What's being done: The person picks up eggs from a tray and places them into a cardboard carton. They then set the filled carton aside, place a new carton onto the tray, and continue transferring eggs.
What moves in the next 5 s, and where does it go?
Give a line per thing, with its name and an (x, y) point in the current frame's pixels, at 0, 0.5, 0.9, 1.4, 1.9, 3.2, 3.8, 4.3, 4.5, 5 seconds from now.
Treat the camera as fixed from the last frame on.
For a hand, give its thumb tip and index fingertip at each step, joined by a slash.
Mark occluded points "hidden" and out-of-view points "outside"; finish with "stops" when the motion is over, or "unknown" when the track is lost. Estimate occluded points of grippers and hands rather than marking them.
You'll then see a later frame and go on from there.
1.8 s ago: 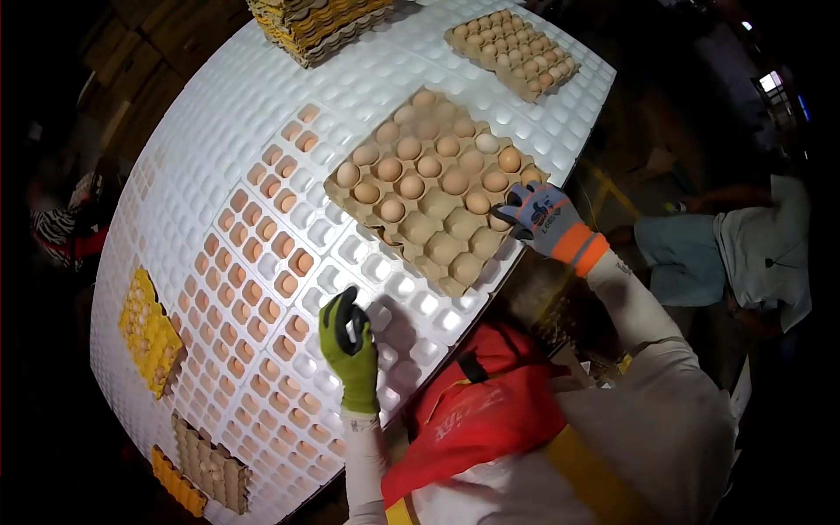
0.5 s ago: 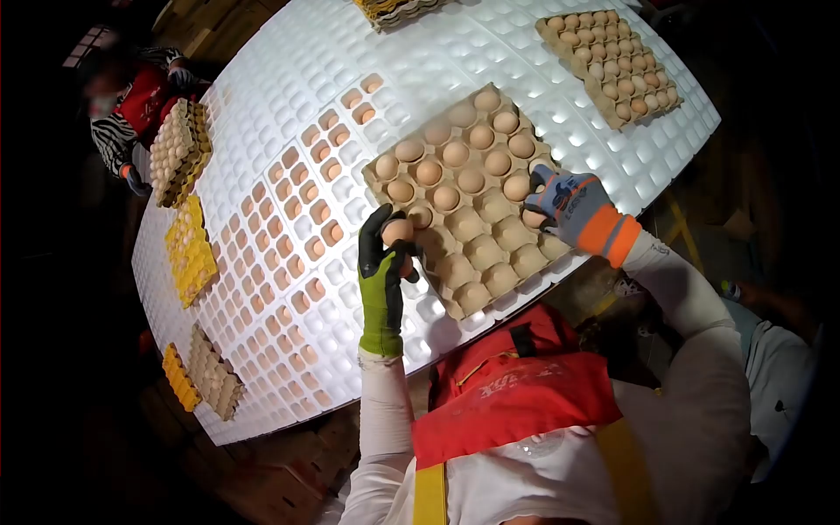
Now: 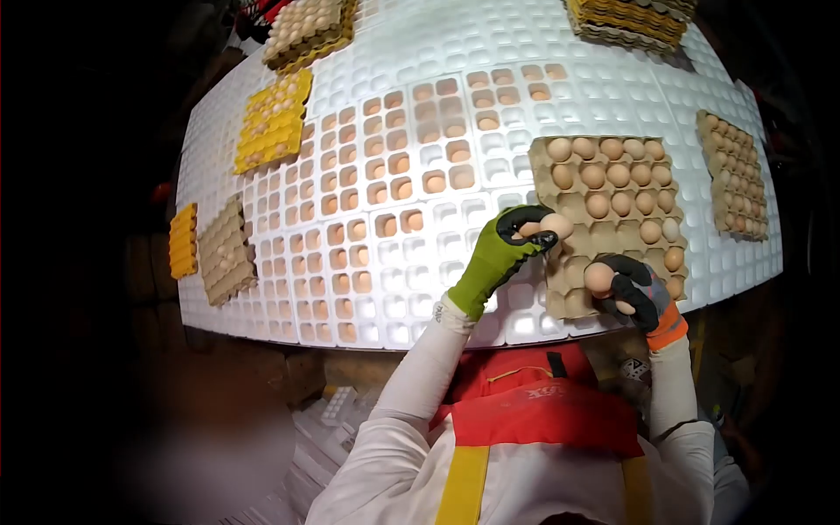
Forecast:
handful of eggs: (546, 228) (373, 250) (379, 252) hidden hidden hidden hidden hidden hidden hidden
handful of eggs: (606, 285) (439, 220) (429, 246) hidden hidden hidden hidden hidden hidden hidden
handful of eggs: hidden hidden hidden hidden (707, 286) (682, 258) (390, 308) (398, 319) (403, 331) hidden
handful of eggs: hidden hidden hidden hidden hidden hidden (346, 309) (347, 332) hidden hidden
left hand: (547, 242)/(541, 215) (388, 265)/(376, 245) (383, 263)/(381, 236) (410, 270)/(409, 248) (677, 255)/(681, 232) (610, 209)/(603, 197) (363, 321)/(349, 305) (367, 343)/(361, 324) (363, 338)/(356, 318) (442, 295)/(442, 272)
right hand: (608, 282)/(592, 275) (439, 228)/(437, 212) (428, 258)/(426, 234) (614, 286)/(637, 275) (694, 278)/(701, 268) (695, 260)/(668, 243) (396, 322)/(388, 298) (399, 325)/(391, 307) (408, 318)/(400, 306) (627, 234)/(637, 211)

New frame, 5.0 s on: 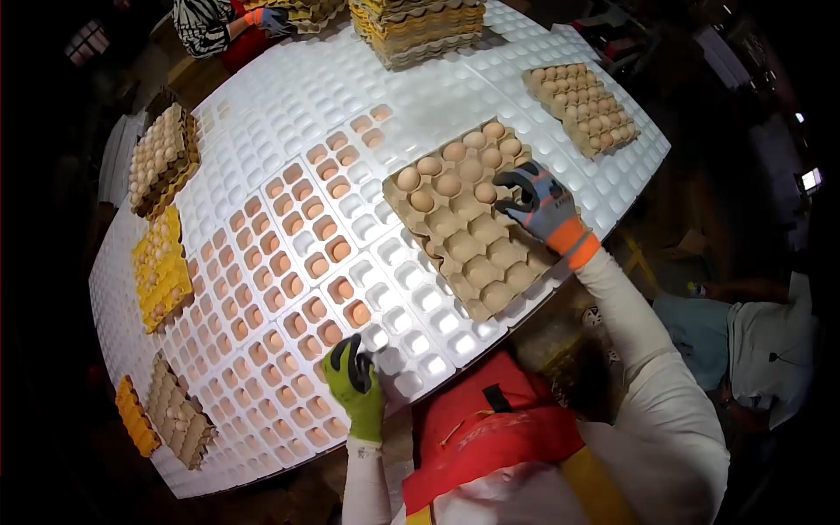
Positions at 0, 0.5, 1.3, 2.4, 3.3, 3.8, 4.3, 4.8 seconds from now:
handful of eggs: hidden (431, 194) (405, 166) (337, 261) hidden hidden hidden hidden
handful of eggs: hidden (499, 150) (458, 143) (353, 231) hidden hidden hidden hidden
handful of eggs: hidden hidden hidden hidden hidden (474, 132) (464, 116) (415, 143)
left hand: (371, 359)/(359, 339) (433, 205)/(422, 188) (411, 178)/(406, 157) (338, 265)/(325, 246) (429, 169)/(424, 152) (472, 137)/(466, 123) (466, 113)/(461, 99) (502, 141)/(491, 125)
right hand: (499, 213)/(496, 189) (496, 171)/(482, 145) (460, 150)/(455, 136) (358, 234)/(350, 223) (498, 155)/(492, 147) (535, 172)/(525, 149) (525, 152)/(514, 131) (524, 159)/(516, 133)

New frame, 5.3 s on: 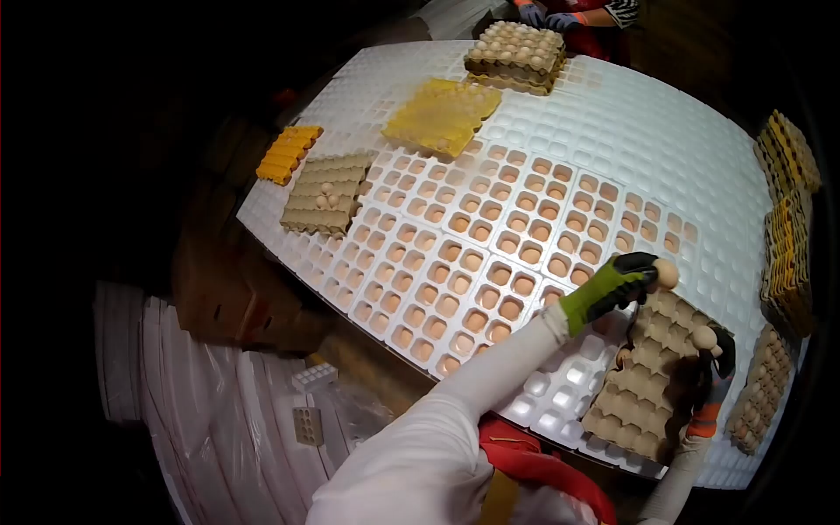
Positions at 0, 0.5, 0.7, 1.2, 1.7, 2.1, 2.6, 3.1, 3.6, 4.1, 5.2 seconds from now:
brown cardboard egg tray: (656, 378) (656, 378) (656, 378) (656, 378) (656, 378) (656, 378) (670, 379) (788, 307) hidden hidden hidden
handful of eggs: (661, 274) (323, 293) (323, 286) (432, 348) (519, 369) hidden hidden hidden hidden hidden hidden
egg: (705, 337) (343, 218) (341, 218) (341, 218) hidden hidden hidden hidden hidden hidden hidden
egg: (715, 352) (475, 248) (402, 221) (540, 442) (505, 389) (505, 389) hidden hidden hidden hidden hidden
left hand: (650, 274)/(658, 270) (313, 289)/(327, 287) (315, 283)/(328, 280) (427, 354)/(440, 339) (516, 368)/(534, 362) (558, 367)/(580, 352) (603, 418)/(614, 380) (729, 391)/(753, 343) (626, 360)/(637, 336) (584, 378)/(595, 357) (611, 383)/(623, 358)
right hand: (701, 351)/(707, 335) (337, 224)/(346, 209) (347, 220)/(354, 211) (506, 424)/(529, 421) (518, 400)/(530, 391) (620, 474)/(633, 472) (670, 459)/(692, 462) (743, 397)/(742, 392) unknown

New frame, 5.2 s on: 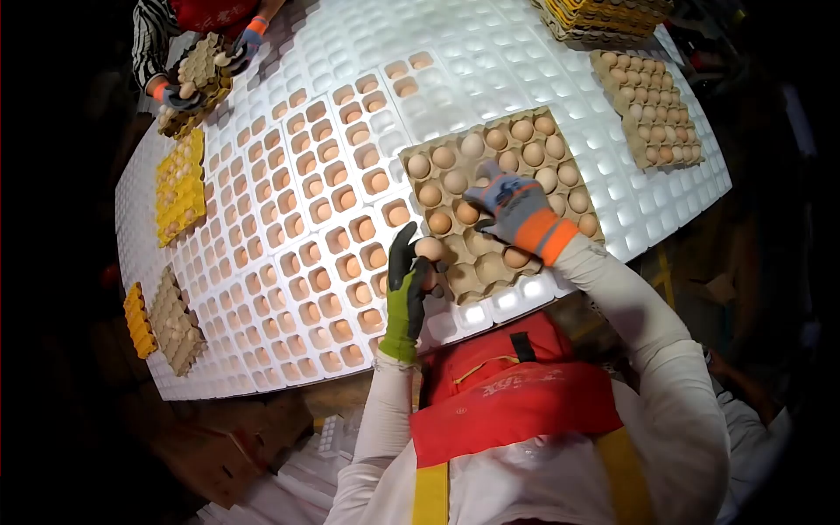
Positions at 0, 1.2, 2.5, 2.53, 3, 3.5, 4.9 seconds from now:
handful of eggs: (429, 256) (387, 134) hidden hidden hidden hidden hidden
handful of eggs: hidden hidden (441, 153) (443, 145) (496, 138) (486, 39) hidden
left hand: (432, 264)/(424, 232) (392, 134)/(391, 123) (423, 173)/(416, 148) (423, 175)/(417, 151) (463, 140)/(467, 128) (459, 46)/(446, 32) (518, 260)/(513, 234)
right hand: (487, 218)/(475, 198) (428, 78)/(428, 65) (455, 160)/(448, 136) (457, 151)/(452, 128) (503, 141)/(502, 128) (486, 44)/(493, 39) (561, 252)/(565, 206)

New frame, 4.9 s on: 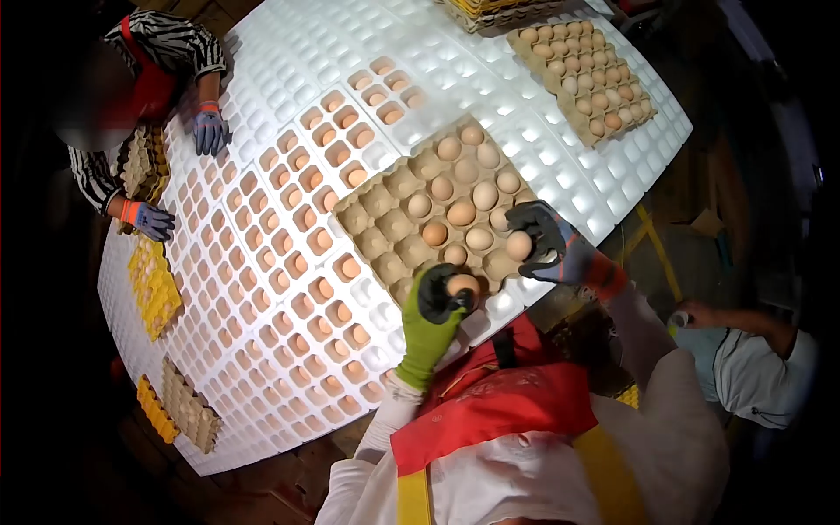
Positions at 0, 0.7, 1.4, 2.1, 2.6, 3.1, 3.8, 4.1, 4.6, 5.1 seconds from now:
handful of eggs: (462, 287) (412, 254) (406, 45) hidden hidden hidden hidden hidden hidden hidden
handful of eggs: hidden hidden hidden hidden hidden hidden hidden (471, 172) (418, 106) hidden
handful of eggs: hidden hidden hidden hidden (463, 161) (447, 149) (469, 137) (499, 117) (478, 77) hidden
left hand: (468, 295)/(457, 268) (417, 254)/(417, 229) (406, 52)/(402, 42) (451, 74)/(459, 51) (429, 211)/(421, 199) (441, 183)/(432, 166) (490, 192)/(485, 177) (470, 179)/(468, 166) (421, 106)/(414, 92) (379, 125)/(383, 105)
right hand: (513, 272)/(504, 225) (470, 210)/(459, 202) (432, 33)/(428, 28) (479, 43)/(474, 30) (475, 180)/(466, 155) (461, 143)/(450, 130) (475, 133)/(471, 124) (508, 112)/(492, 109) (472, 84)/(471, 73) (503, 83)/(498, 73)

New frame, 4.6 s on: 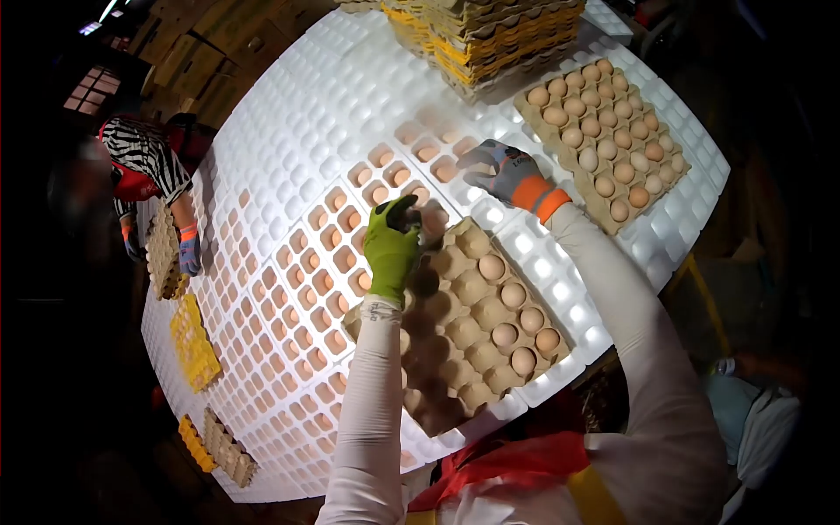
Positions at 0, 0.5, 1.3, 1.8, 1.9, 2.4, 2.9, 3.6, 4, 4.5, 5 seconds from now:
brown cardboard egg tray: (455, 324) (455, 324) (455, 324) (363, 389) (329, 413) (313, 427) stops
handful of eggs: hidden hidden hidden hidden hidden hidden (348, 442) (357, 439) (379, 363) (372, 385) hidden
handful of eggs: hidden hidden hidden hidden hidden hidden (322, 458) (299, 409) (308, 397) hidden hidden
left hand: (415, 218)/(408, 199) (374, 242)/(377, 219) (370, 374)/(344, 357) (322, 437)/(308, 425) (298, 455)/(284, 443) (349, 476)/(341, 462) (326, 467)/(313, 454) (307, 416)/(296, 405) (316, 405)/(299, 388) (367, 403)/(359, 383) (352, 444)/(333, 429)
right hand: (469, 183)/(470, 164) (507, 172)/(501, 160) (530, 239)/(535, 223) (392, 400)/(398, 374) (358, 421)/(363, 397) (367, 468)/(354, 460) (355, 449)/(344, 429) (349, 440)/(353, 424) (380, 369)/(383, 346) (360, 378)/(347, 366) (371, 405)/(362, 392)

